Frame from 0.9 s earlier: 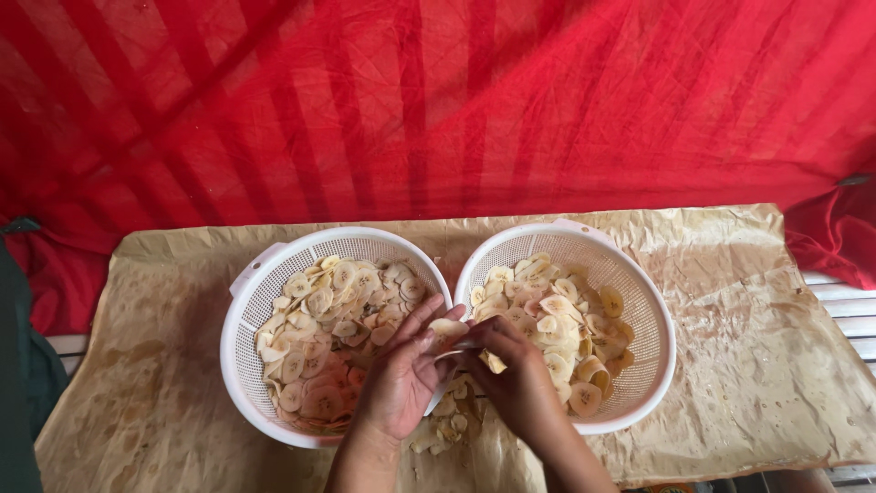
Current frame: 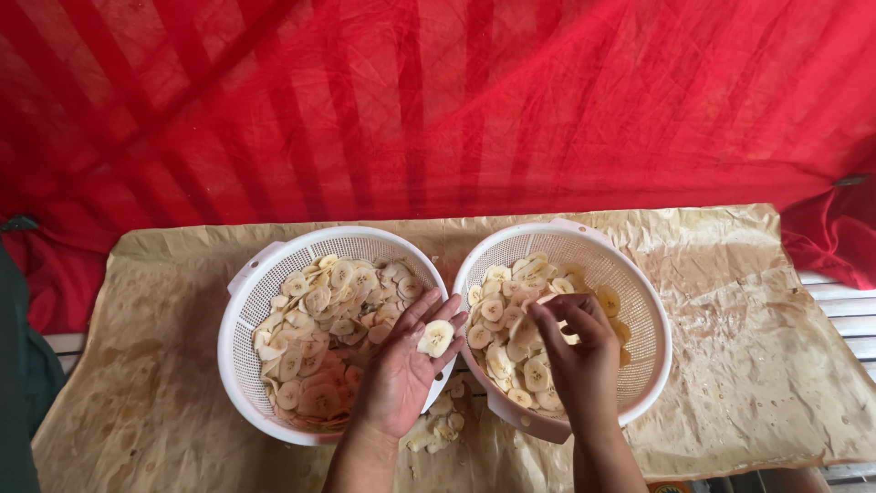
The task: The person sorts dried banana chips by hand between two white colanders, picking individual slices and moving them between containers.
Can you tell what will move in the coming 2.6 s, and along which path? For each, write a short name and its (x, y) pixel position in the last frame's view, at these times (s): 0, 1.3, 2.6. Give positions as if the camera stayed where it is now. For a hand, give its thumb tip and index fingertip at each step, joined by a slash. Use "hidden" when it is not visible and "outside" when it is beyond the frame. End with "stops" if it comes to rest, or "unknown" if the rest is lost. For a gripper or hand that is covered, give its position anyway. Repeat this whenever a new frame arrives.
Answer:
left hand: (417, 327)/(436, 290) (302, 348)/(300, 335) (346, 302)/(360, 282)
right hand: (539, 308)/(531, 309) (524, 323)/(526, 316) (443, 321)/(436, 305)

